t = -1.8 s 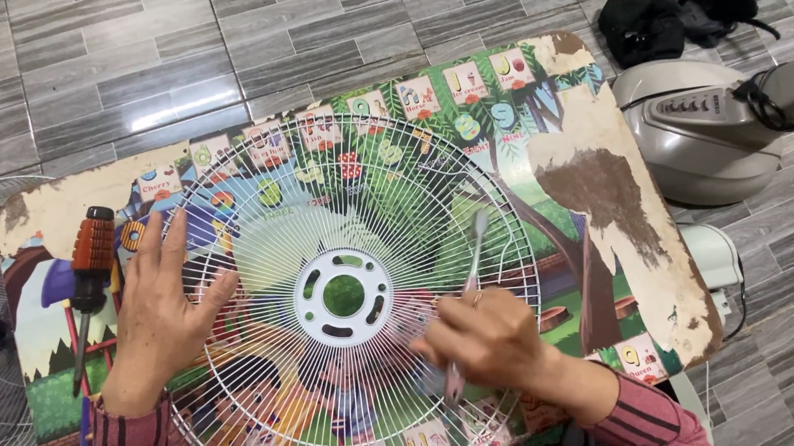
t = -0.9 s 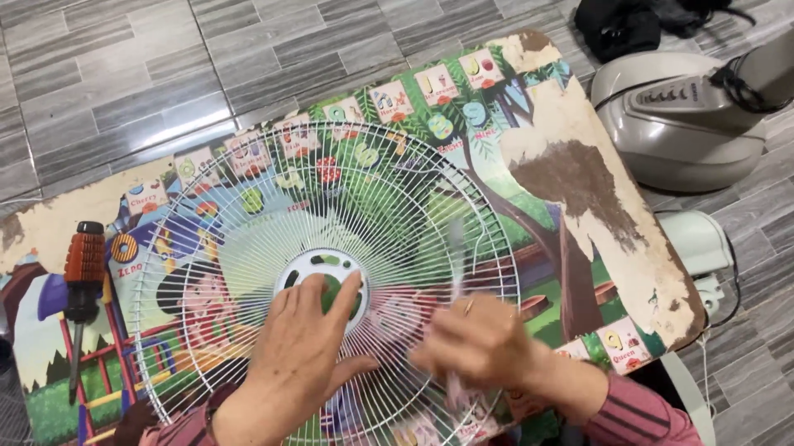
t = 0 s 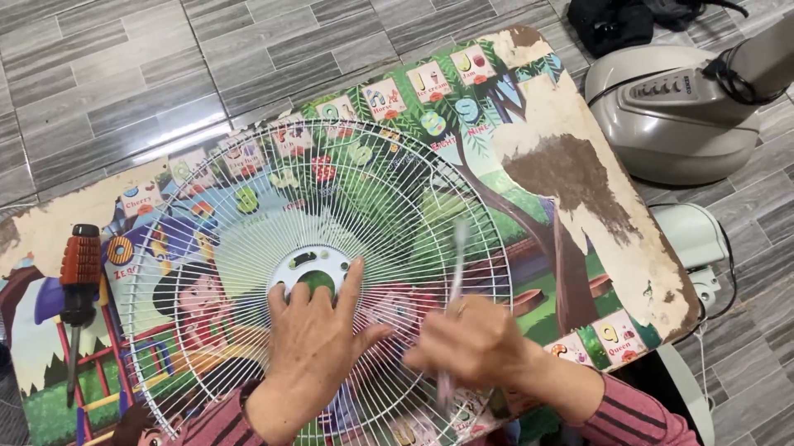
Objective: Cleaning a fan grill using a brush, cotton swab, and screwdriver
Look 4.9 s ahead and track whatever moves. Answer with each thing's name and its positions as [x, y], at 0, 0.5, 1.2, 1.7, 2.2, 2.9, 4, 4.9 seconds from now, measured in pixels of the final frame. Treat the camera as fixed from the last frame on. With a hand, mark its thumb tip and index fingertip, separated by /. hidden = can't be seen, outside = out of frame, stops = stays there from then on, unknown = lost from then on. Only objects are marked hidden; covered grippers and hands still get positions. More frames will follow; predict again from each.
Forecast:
white wire fan grill with slotted hub: [315, 287] [316, 292] [317, 291] [318, 291] [315, 287] [317, 289] [314, 274] [313, 250]
pink and grey toothbrush: [453, 310] [435, 332] [438, 323] [438, 327] [453, 329] [467, 313] [459, 278] [448, 298]
left hand: [392, 325]/[357, 257] [396, 329]/[356, 257] [394, 327]/[356, 258] [393, 328]/[359, 257] [394, 327]/[356, 257] [392, 328]/[357, 257] [391, 307]/[356, 236] [388, 283]/[354, 217]
right hand: [401, 351]/[444, 352] [393, 382]/[428, 377] [398, 371]/[439, 370] [398, 368]/[433, 370] [407, 372]/[441, 381] [412, 344]/[438, 353] [411, 307]/[442, 315] [410, 327]/[438, 334]

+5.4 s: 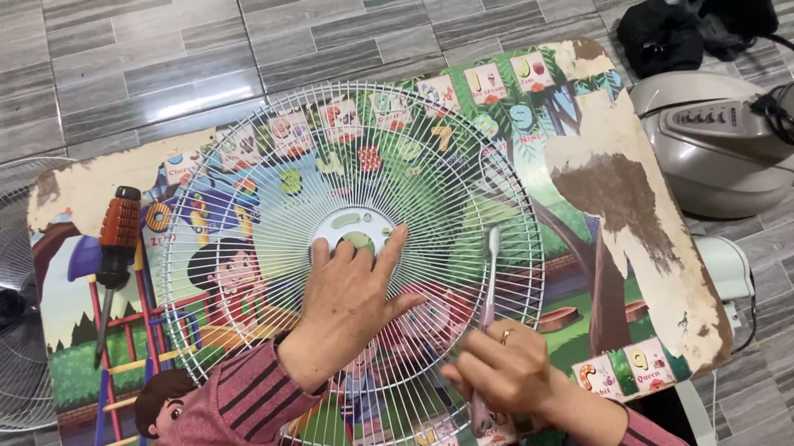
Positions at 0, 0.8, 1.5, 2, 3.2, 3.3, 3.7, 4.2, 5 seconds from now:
white wire fan grill with slotted hub: [355, 249] [353, 249] [353, 250] [359, 257] stops
pink and grey toothbrush: [486, 325] [460, 325] [472, 320] [471, 323] [495, 303] [464, 309] [324, 209] [329, 161] [325, 146]
left hand: [426, 292]/[400, 219] [424, 294]/[400, 221] [425, 296]/[398, 221] [428, 305]/[405, 226] [418, 292]/[409, 254] [432, 312]/[431, 304] [318, 225]/[329, 219] [358, 170]/[361, 168] [384, 166]/[348, 163]
right hand: [452, 357]/[483, 369] [429, 368]/[458, 368] [438, 362]/[456, 365] [437, 353]/[460, 355] [452, 338]/[472, 342] [424, 365]/[444, 350] [376, 376]/[378, 322] [375, 368]/[369, 336] [374, 364]/[369, 338]

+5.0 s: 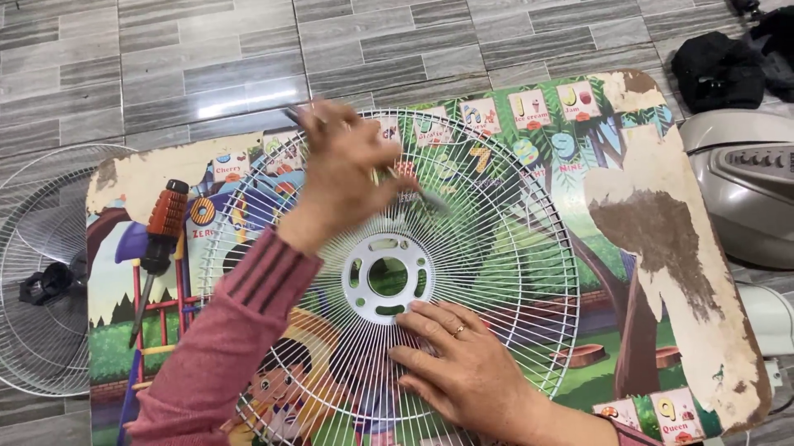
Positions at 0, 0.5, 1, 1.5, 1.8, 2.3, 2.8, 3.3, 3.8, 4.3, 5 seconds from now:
white wire fan grill with slotted hub: [387, 276] [392, 283] [393, 271] [390, 264] [388, 261] [387, 258] [380, 210] [388, 246] [393, 232] [386, 224] [385, 221]
pink and grey toothbrush: [368, 161] [324, 149] [360, 320] [362, 362] [356, 421] [356, 419] [391, 313] [409, 303] [545, 259] [537, 260] [541, 270]
left hand: [424, 185]/[389, 179] [376, 155]/[344, 156] [372, 315]/[400, 290] [379, 350]/[397, 306] [366, 431]/[388, 379] [359, 426]/[385, 375] [391, 344]/[392, 269] [413, 294]/[410, 289] [489, 376]/[470, 313] [476, 384]/[458, 317] [475, 379]/[459, 314]
right hand: [398, 380]/[395, 354] [407, 440]/[396, 385] [489, 292]/[480, 256] [453, 253]/[447, 227] [452, 249]/[447, 226] [457, 236]/[448, 219] [452, 176]/[442, 160] [459, 378]/[442, 360] [586, 281]/[580, 286] [594, 250]/[572, 274] [581, 258]/[571, 282]

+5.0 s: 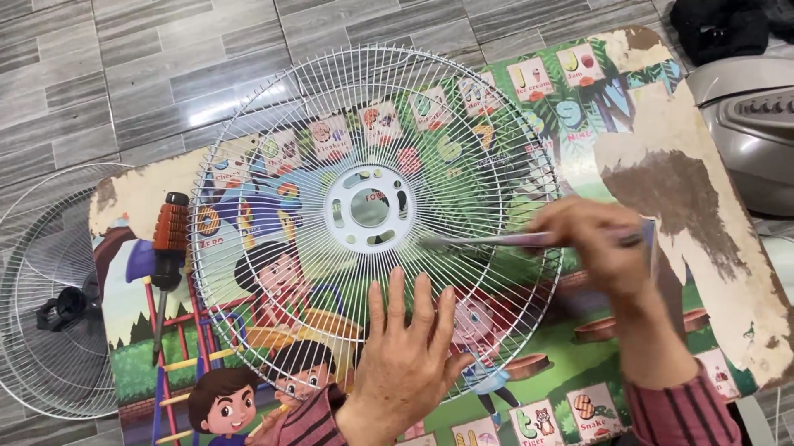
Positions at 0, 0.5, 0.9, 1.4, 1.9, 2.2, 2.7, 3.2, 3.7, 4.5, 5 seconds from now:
pink and grey toothbrush: [527, 239] [513, 239] [520, 227] [533, 214] [537, 213] [613, 203] [555, 209] [525, 210] [508, 204] [597, 175] [595, 171]
right hand: [565, 223]/[557, 247] [564, 223]/[552, 241] [577, 207]/[566, 230] [586, 194]/[577, 215] [584, 198]/[581, 221] [659, 169]/[665, 193] [596, 182]/[595, 209] [578, 191]/[571, 213] [557, 184]/[549, 208] [643, 144]/[635, 172] [642, 139]/[636, 167]

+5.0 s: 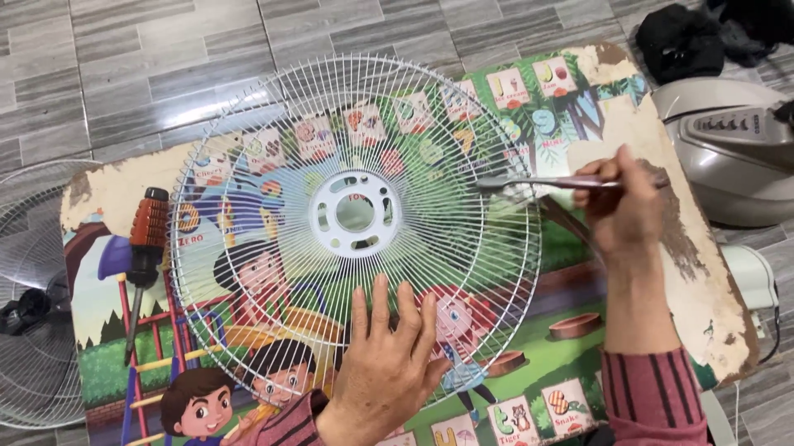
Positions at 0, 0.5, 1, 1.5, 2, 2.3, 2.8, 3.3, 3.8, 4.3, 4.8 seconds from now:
pink and grey toothbrush: [571, 182] [551, 187] [523, 203] [521, 232] [493, 352] [483, 339] [478, 336] [451, 329] [469, 347] [445, 328] [473, 370]
left hand: [449, 358]/[432, 299] [451, 358]/[433, 298] [448, 355]/[429, 294] [448, 356]/[427, 292] [449, 354]/[427, 292] [431, 344]/[433, 298] [438, 352]/[427, 308] [439, 349]/[423, 315] [432, 344]/[419, 318] [382, 373]/[384, 328] [374, 373]/[385, 329]
right hand: [613, 154]/[608, 180] [594, 156]/[585, 183] [573, 173]/[565, 199] [561, 221]/[558, 241] [479, 390]/[484, 376] [470, 394]/[471, 368] [476, 369]/[471, 366] [446, 385]/[450, 364] [457, 394]/[454, 378] [443, 382]/[443, 363] [479, 395]/[471, 395]

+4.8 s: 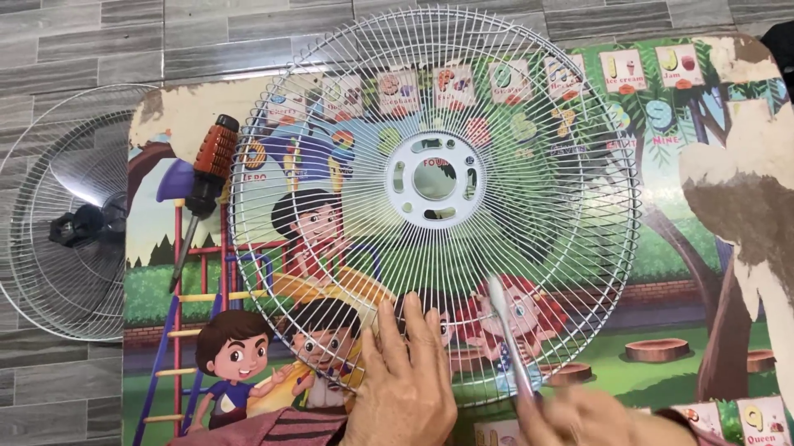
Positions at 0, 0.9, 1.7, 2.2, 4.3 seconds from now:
pink and grey toothbrush: [521, 378] [494, 348] [485, 304] [484, 323] [507, 347]
left hand: [414, 357]/[435, 314] [422, 352]/[434, 309] [429, 357]/[435, 312] [432, 359]/[439, 314] [470, 415]/[461, 349]
right hand: [525, 406]/[516, 404] [486, 420]/[492, 377] [468, 362]/[471, 328] [473, 393]/[477, 354] [496, 423]/[509, 409]

